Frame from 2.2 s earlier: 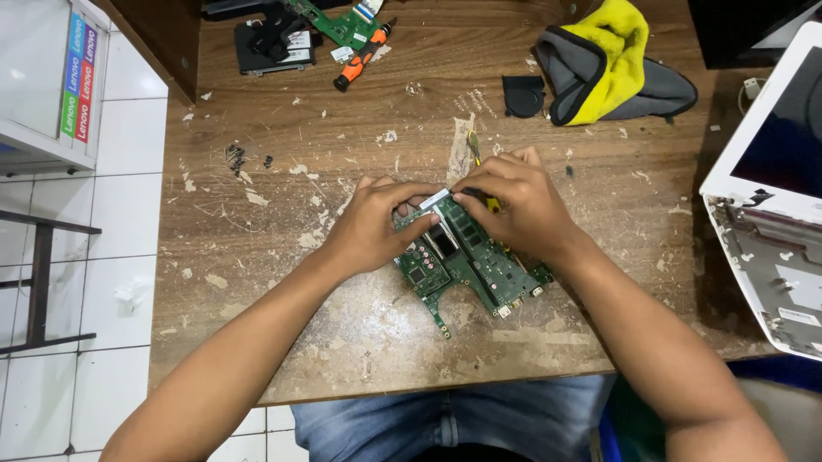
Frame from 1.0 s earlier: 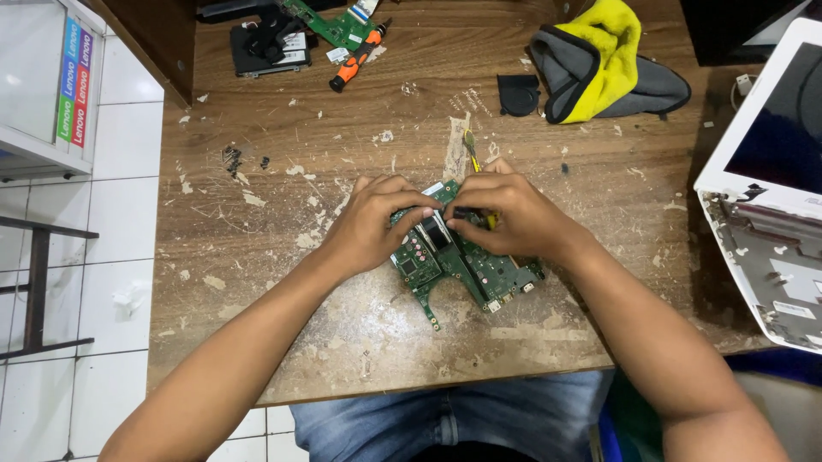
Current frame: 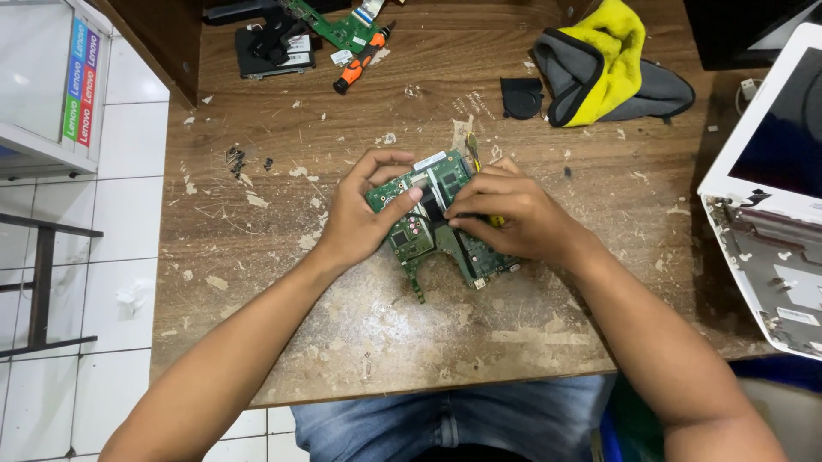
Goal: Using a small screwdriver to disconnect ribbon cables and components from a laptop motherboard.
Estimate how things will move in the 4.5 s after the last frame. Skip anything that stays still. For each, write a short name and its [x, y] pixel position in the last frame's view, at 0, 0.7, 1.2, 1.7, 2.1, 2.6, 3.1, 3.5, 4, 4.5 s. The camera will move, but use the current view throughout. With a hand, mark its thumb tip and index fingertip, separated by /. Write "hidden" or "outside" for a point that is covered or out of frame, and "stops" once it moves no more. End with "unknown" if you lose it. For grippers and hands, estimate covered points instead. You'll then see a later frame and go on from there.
small black screwdriver: hidden hidden hidden hidden [469, 210] [466, 214] [470, 229] hidden hidden hidden
left hand: [418, 191]/[409, 154] [427, 216]/[421, 161] [425, 218]/[426, 172] [432, 221]/[436, 173] [435, 229]/[440, 179] stops

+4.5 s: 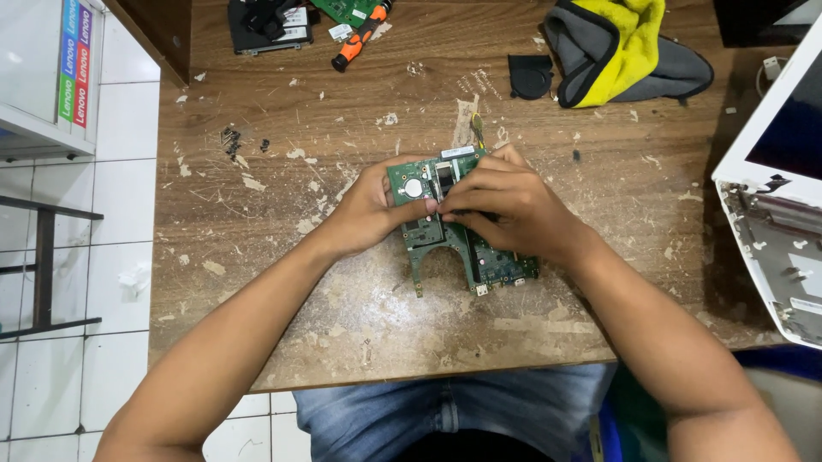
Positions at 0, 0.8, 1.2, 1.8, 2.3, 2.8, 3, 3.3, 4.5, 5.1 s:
large green laptop motherboard: [456, 221] [456, 220] [456, 218] [456, 220] [459, 218] [456, 219] [456, 218] [457, 219] [455, 226] [444, 241]
small black screwdriver: hidden [480, 213] hidden hidden hidden hidden hidden hidden [477, 206] [480, 196]
left hand: [438, 207]/[443, 162] [437, 208]/[442, 162] [437, 208]/[442, 162] [435, 209]/[441, 162] [438, 208]/[445, 161] [434, 210]/[440, 161] [432, 208]/[439, 160] [433, 209]/[440, 161] [431, 210]/[439, 171] [432, 203]/[437, 194]
right hand: [448, 214]/[441, 214] [447, 222]/[443, 221] [449, 204]/[445, 205] [452, 215]/[446, 219] [462, 191]/[461, 188] [458, 211]/[453, 212] [458, 221]/[452, 221] [459, 226]/[452, 224] [453, 216]/[449, 213] [451, 201]/[451, 197]

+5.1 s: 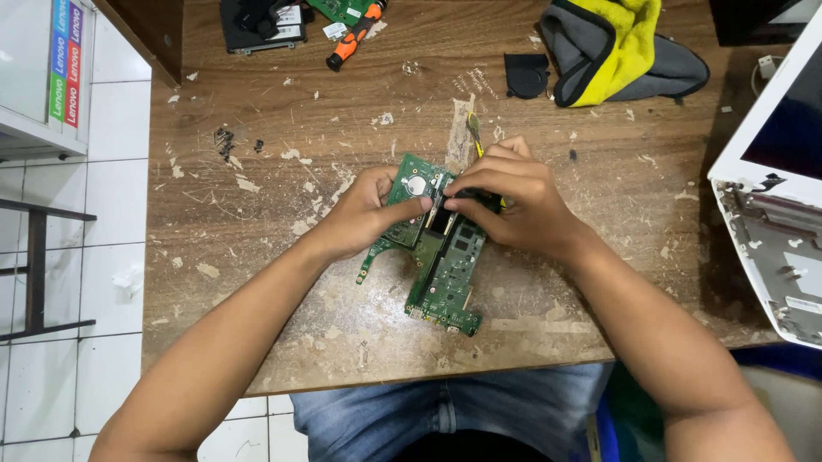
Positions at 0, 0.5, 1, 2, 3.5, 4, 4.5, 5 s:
left hand: [428, 204]/[433, 194] [431, 207]/[438, 196] [428, 204]/[435, 197] [425, 208]/[432, 199] [438, 231]/[444, 196] [437, 228]/[442, 192] stops

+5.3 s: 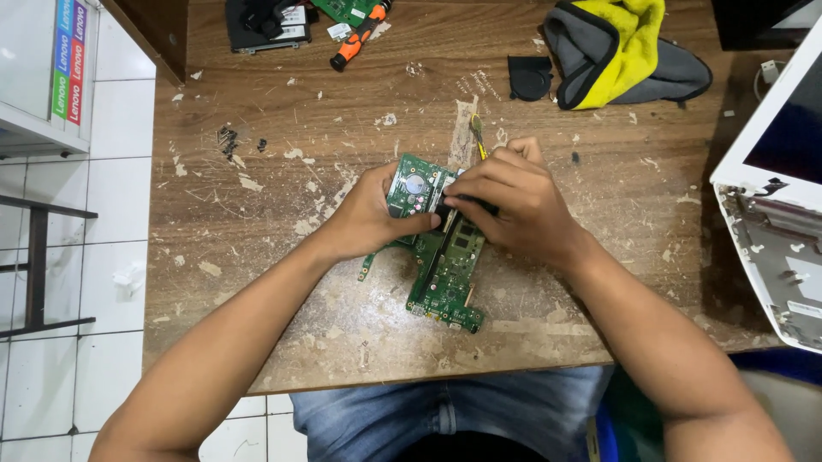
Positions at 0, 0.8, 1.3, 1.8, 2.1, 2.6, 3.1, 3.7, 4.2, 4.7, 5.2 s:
large green laptop motherboard: [441, 240] [442, 237] [425, 264] [425, 264] [426, 263] [426, 260] [429, 264] [438, 260] [433, 260] [428, 262] [418, 256]
small black screwdriver: [477, 203] [497, 159] [474, 196] [474, 200] [478, 188] [480, 189] [479, 189] [473, 201] [475, 189] stops
left hand: [438, 222]/[443, 186] [430, 208]/[433, 195] [434, 217]/[416, 231] [436, 212]/[420, 231] [431, 209]/[420, 228] [430, 211]/[415, 229] [429, 215]/[423, 231] [426, 212]/[441, 221] [436, 206]/[454, 211] [429, 214]/[442, 207] [430, 202]/[444, 193]
right hand: [446, 195]/[447, 196] [476, 160]/[475, 159] [451, 203]/[447, 202] [449, 206]/[449, 205] [454, 194]/[455, 194] [455, 196]/[453, 194] [453, 195]/[450, 192] [447, 203]/[442, 202] [450, 196]/[447, 191] [449, 195]/[445, 192] [454, 189]/[445, 183]

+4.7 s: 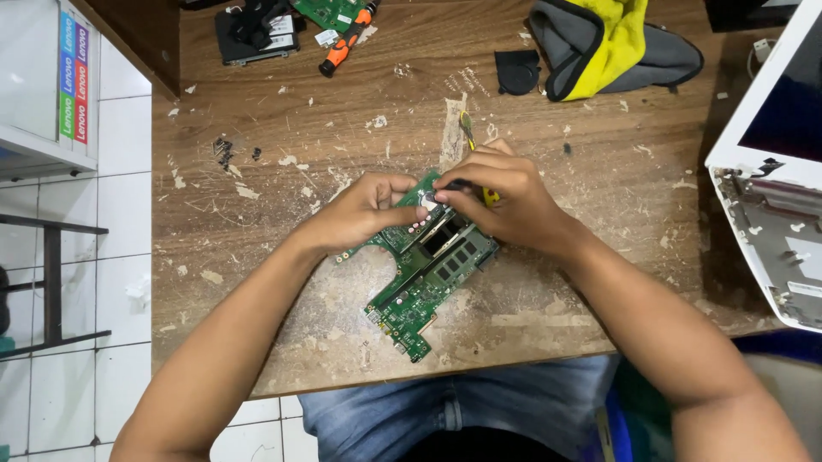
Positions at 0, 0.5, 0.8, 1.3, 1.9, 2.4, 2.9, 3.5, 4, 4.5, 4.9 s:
large green laptop motherboard: [423, 261] [414, 254] [414, 251] [416, 247] stops
small black screwdriver: [461, 186] [465, 183] [467, 177] [470, 174] [468, 171] [468, 167] [473, 160] [465, 168] [466, 168] [467, 172] [465, 179]
left hand: [421, 213]/[434, 206] [423, 200]/[437, 191] [421, 200]/[440, 186] [418, 203]/[440, 186] [422, 199]/[445, 179] [423, 199]/[447, 180] [423, 202]/[447, 180] [426, 202]/[452, 175] stops
right hand: [437, 193]/[433, 190] [443, 187]/[434, 181] [445, 180]/[439, 176] [449, 177]/[442, 174] [449, 174]/[442, 171] [448, 168]/[444, 165] [456, 161]/[450, 161] [450, 168]/[443, 168] [449, 168]/[442, 167] [447, 175]/[443, 178] [444, 182]/[444, 184]

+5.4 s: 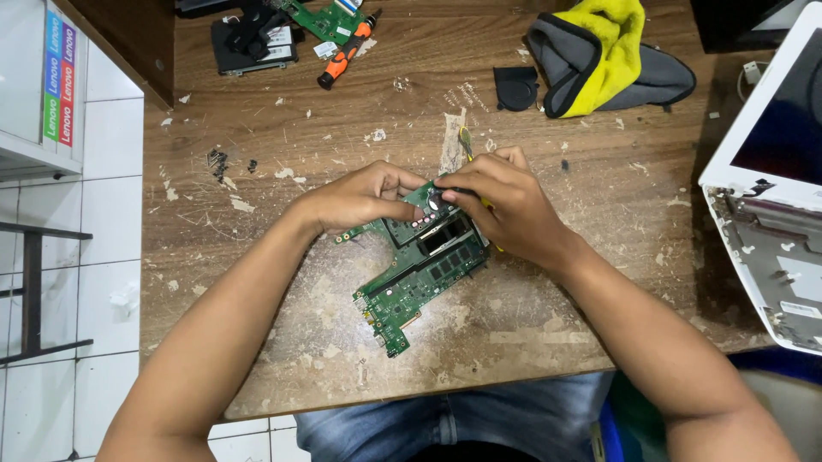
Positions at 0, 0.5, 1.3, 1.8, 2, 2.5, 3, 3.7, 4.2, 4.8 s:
small black screwdriver: [461, 191] [462, 192] [466, 188] [477, 178] [467, 190] hidden hidden hidden hidden hidden
right hand: [446, 191]/[438, 186] [446, 195]/[438, 193] [448, 191]/[441, 191] [457, 182]/[452, 185] [448, 192]/[447, 195] [433, 218]/[433, 223] [428, 224]/[422, 223] [433, 219]/[429, 219] [433, 212]/[427, 208] [435, 225]/[427, 228]

